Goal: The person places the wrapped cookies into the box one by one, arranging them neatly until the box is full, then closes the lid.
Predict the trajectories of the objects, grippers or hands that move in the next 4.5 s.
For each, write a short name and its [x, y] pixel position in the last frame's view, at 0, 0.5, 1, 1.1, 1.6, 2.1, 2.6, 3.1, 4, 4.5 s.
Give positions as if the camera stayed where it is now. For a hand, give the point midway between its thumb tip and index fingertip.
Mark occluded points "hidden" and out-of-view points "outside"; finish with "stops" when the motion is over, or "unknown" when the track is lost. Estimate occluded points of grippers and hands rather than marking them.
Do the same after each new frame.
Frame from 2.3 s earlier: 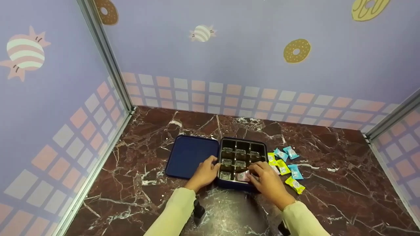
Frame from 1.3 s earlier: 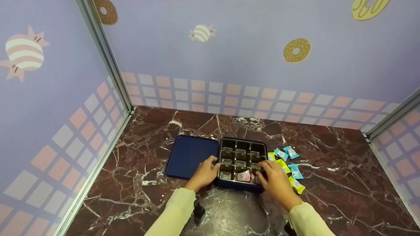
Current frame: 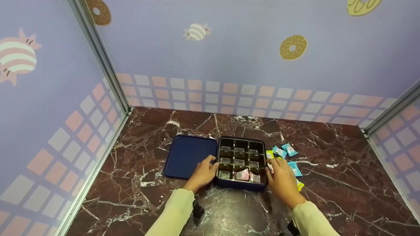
right hand: [264, 162] [267, 162] [268, 163] [268, 163] [268, 166] [268, 168] [270, 172] stops

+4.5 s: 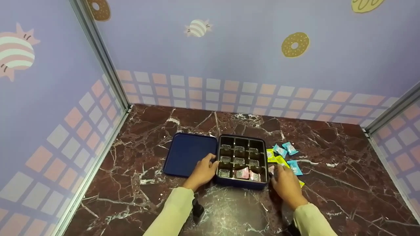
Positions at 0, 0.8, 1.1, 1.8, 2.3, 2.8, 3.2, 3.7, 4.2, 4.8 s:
pink wrapped cookie: [272, 170] [274, 166] [275, 164] [276, 162] [274, 161] [272, 160] [271, 160] [270, 160] stops
right hand: [272, 170] [274, 166] [275, 165] [274, 162] [273, 161] [271, 161] [271, 160] [270, 159] stops

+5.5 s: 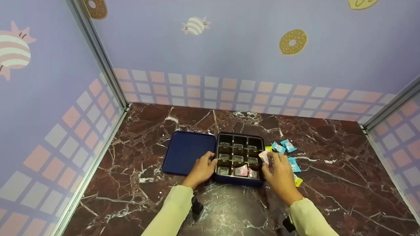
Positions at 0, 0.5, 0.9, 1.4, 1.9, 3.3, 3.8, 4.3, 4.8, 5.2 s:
pink wrapped cookie: [264, 157] [263, 156] [262, 156] [262, 156] [261, 156] [258, 157] [256, 157] [255, 157] stops
right hand: [264, 156] [262, 156] [261, 156] [261, 156] [260, 156] [258, 156] [256, 156] [254, 156] stops

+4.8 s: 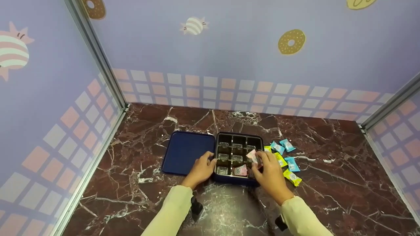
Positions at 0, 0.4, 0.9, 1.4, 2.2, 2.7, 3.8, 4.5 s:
pink wrapped cookie: [253, 157] [251, 157] [249, 156] [247, 156] [245, 157] [243, 158] [236, 160] [234, 162]
right hand: [252, 156] [250, 156] [248, 156] [247, 156] [244, 157] [242, 157] [237, 159] [232, 161]

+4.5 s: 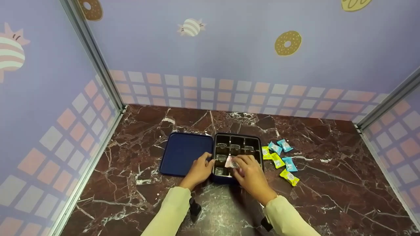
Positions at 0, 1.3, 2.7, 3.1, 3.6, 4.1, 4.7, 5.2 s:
pink wrapped cookie: [232, 163] [228, 166] [223, 168] stops
right hand: [231, 162] [226, 163] [220, 164] [220, 164] [221, 163] [226, 161] [232, 160] [237, 159]

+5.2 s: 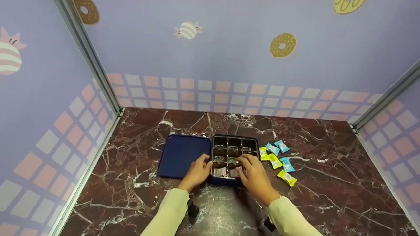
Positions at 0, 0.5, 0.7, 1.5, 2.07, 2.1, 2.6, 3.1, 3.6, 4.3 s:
right hand: [234, 160] [238, 160] [238, 160] [249, 160] [258, 160] [258, 160] [269, 164] [277, 168] [281, 173] [280, 177]

